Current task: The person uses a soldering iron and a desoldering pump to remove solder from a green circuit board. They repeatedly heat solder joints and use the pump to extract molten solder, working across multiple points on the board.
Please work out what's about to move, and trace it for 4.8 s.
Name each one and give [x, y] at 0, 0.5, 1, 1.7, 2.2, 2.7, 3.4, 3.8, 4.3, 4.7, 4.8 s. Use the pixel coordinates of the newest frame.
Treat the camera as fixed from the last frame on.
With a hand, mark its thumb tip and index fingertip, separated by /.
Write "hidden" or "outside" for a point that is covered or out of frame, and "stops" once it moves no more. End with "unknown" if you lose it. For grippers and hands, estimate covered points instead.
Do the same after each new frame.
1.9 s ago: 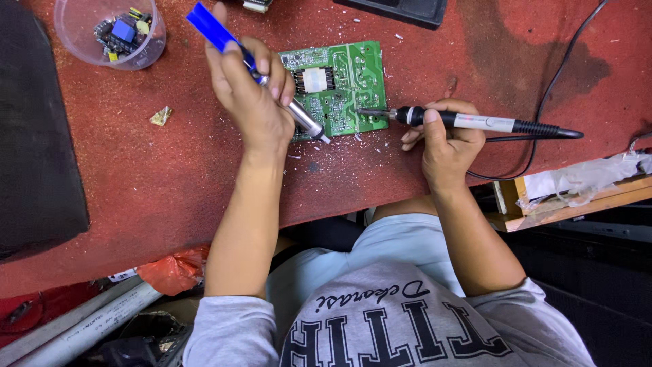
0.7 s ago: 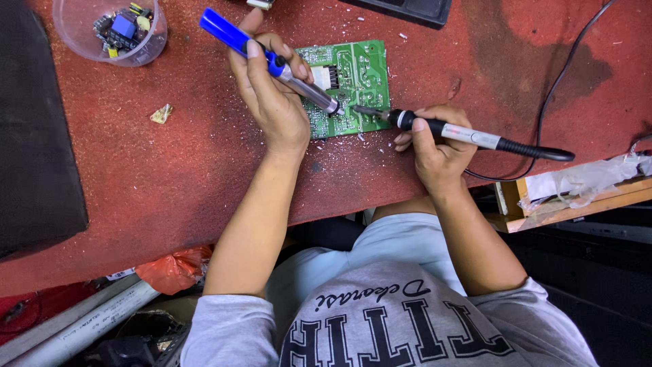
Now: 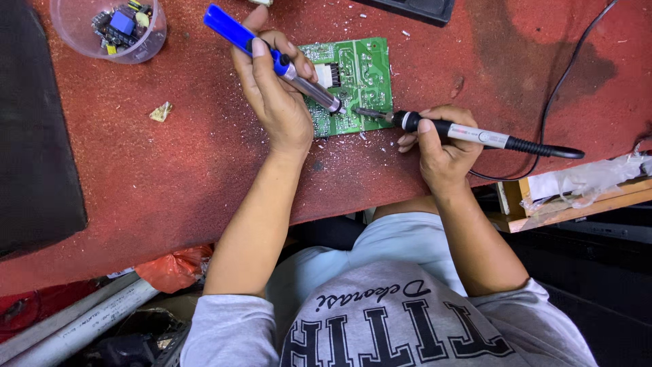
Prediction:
black and silver soldering iron: [453, 131] [448, 140] [435, 156] [440, 147] stops
left hand: [258, 45]/[261, 15] [262, 46]/[265, 16] [268, 46]/[261, 12] [266, 49]/[263, 16] [268, 50]/[264, 15] stops
right hand: [423, 120]/[428, 117] [416, 127]/[424, 125] [407, 142]/[414, 134] [413, 134]/[422, 126] [413, 132]/[422, 126] [414, 133]/[422, 129] [414, 133]/[421, 128] [415, 134]/[420, 129] [416, 136]/[419, 130] [415, 137]/[422, 126] [415, 135]/[427, 123]

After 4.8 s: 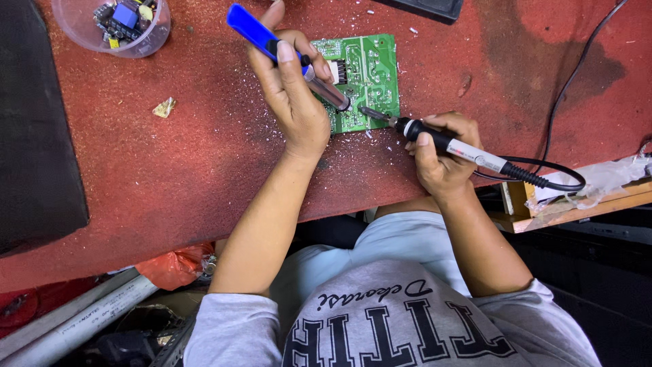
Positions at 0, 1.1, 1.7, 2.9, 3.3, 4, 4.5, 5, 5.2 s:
blue and silver desoldering pump: [293, 59] [293, 60] [298, 63] [275, 76] [270, 71] [272, 67] [271, 65] [252, 58] [252, 58]
black and silver soldering iron: [452, 147] [450, 147] [449, 148] [474, 128] [472, 125] [473, 122] [469, 121] [466, 121] [473, 120]
left hand: [281, 46]/[278, 12] [281, 46]/[278, 13] [284, 55]/[283, 15] [195, 28]/[269, 68] [239, 32]/outside [234, 29]/[260, 1] [237, 30]/[253, 5] [217, 35]/[220, 5] [218, 37]/[217, 8]
right hand: [423, 134]/[435, 122] [422, 135]/[431, 130] [422, 136]/[430, 129] [450, 116]/[455, 115] [444, 114]/[450, 112] [449, 111]/[451, 113] [445, 110]/[448, 107] [440, 111]/[450, 105] [446, 108]/[456, 105]

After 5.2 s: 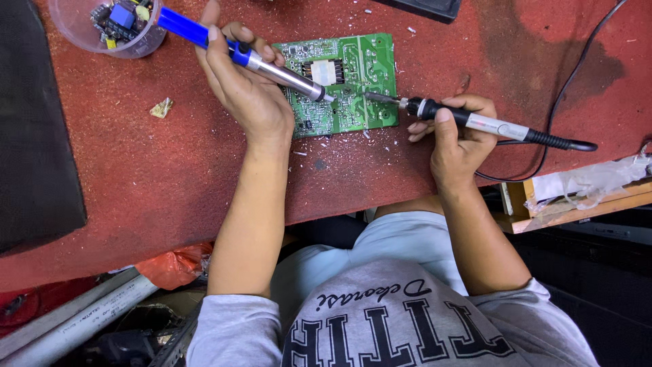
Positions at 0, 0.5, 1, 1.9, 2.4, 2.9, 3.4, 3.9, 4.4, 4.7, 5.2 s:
blue and silver desoldering pump: [248, 58] [255, 57] [233, 59] [246, 59] [249, 59] [250, 59] [252, 58] [258, 60] [294, 49] [282, 55] [243, 79]
black and silver soldering iron: [470, 120] [453, 125] [454, 126] [432, 135] [433, 136] [430, 138] [429, 139] [430, 139] [460, 131] [466, 128] [439, 134]
left hand: [213, 37]/[212, 8] [227, 38]/[221, 7] [200, 36]/[195, 8] [214, 36]/[218, 14] [218, 36]/[222, 14] [219, 37]/[224, 17] [220, 36]/[225, 16] [232, 39]/[235, 15] [319, 53]/[300, 20] [307, 49]/[303, 44] [171, 30]/[252, 56]
right hand: [443, 107]/[453, 105] [424, 116]/[433, 109] [425, 118]/[432, 109] [400, 130]/[405, 118] [401, 131]/[405, 121] [399, 132]/[402, 124] [400, 132]/[403, 124] [402, 132]/[405, 124] [431, 122]/[439, 113] [436, 119]/[443, 111] [406, 129]/[414, 119]

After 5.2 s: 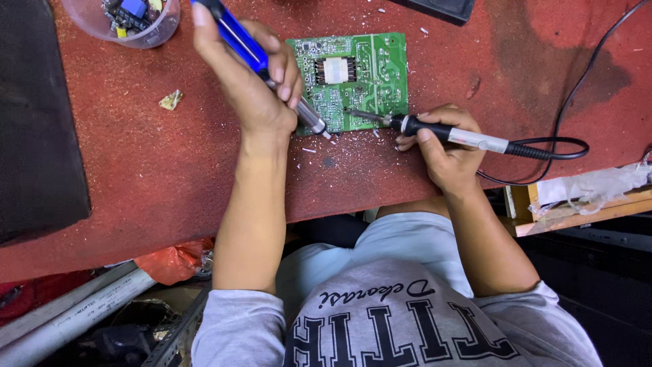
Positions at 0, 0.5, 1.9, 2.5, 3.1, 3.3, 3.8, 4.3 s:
blue and silver desoldering pump: [263, 71] [252, 64] [266, 61] [282, 60] [290, 51] [272, 64] [279, 66] [247, 66]
black and silver soldering iron: [452, 135] [445, 137] [442, 140] [446, 140] [463, 135] [460, 134] [460, 135] [474, 131]
left hand: [195, 18]/[273, 49] [230, 40]/[214, 14] [242, 40]/[239, 12] [266, 42]/[262, 14] [308, 41]/[294, 17] [232, 13]/[273, 37] [240, 18]/[291, 78] [217, 43]/[155, 13]
right hand: [419, 128]/[427, 118] [411, 130]/[418, 120] [411, 132]/[415, 124] [416, 133]/[419, 124] [432, 125]/[440, 117] [430, 128]/[437, 119] [427, 128]/[433, 119] [445, 121]/[452, 112]

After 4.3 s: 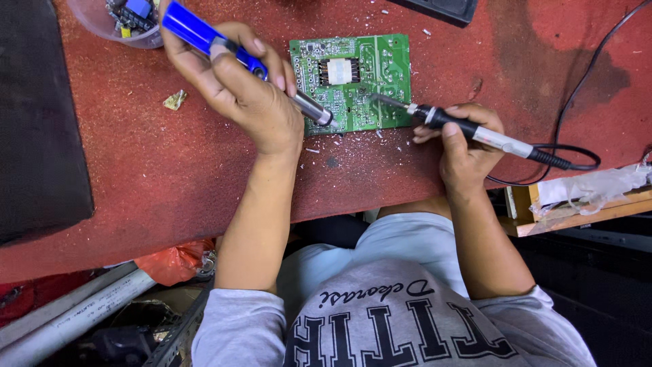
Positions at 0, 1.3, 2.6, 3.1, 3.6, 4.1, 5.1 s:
blue and silver desoldering pump: [253, 67] [306, 188] [211, 25] [216, 21] [244, 26] [247, 29] [254, 28]
black and silver soldering iron: [477, 133] [427, 163] [543, 56] [487, 12] [463, 36] [458, 38] [442, 51]
left hand: [223, 44]/[163, 14] [309, 186]/[338, 171] [146, 12]/outside [174, 7]/outside outside outside outside
right hand: [448, 122]/[455, 113] [401, 167]/[420, 141] [552, 51]/[522, 37] outside/[462, 16] [447, 28]/[450, 33] [444, 28]/[444, 39] [421, 44]/[425, 52]

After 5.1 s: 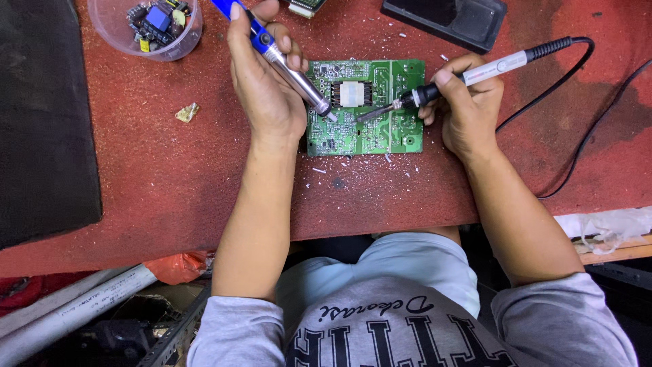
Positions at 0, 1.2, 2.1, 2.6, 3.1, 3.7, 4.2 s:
blue and silver desoldering pump: [269, 51] [269, 51] [290, 54] [296, 57] [297, 57] [301, 58] [307, 58]
black and silver soldering iron: [459, 81] [463, 75] [457, 77] [458, 80] [458, 81] [458, 80] [478, 72]
left hand: [233, 15]/[275, 8] [229, 16]/[274, 10] [261, 22]/[302, 18] [266, 23]/[306, 18] [268, 24]/[307, 19] [273, 24]/[312, 22] [283, 27]/[322, 24]
right hand: [439, 72]/[442, 79] [443, 65]/[447, 75] [437, 69]/[440, 81] [437, 70]/[441, 80] [438, 70]/[442, 80] [437, 69]/[441, 80] [457, 60]/[460, 69]

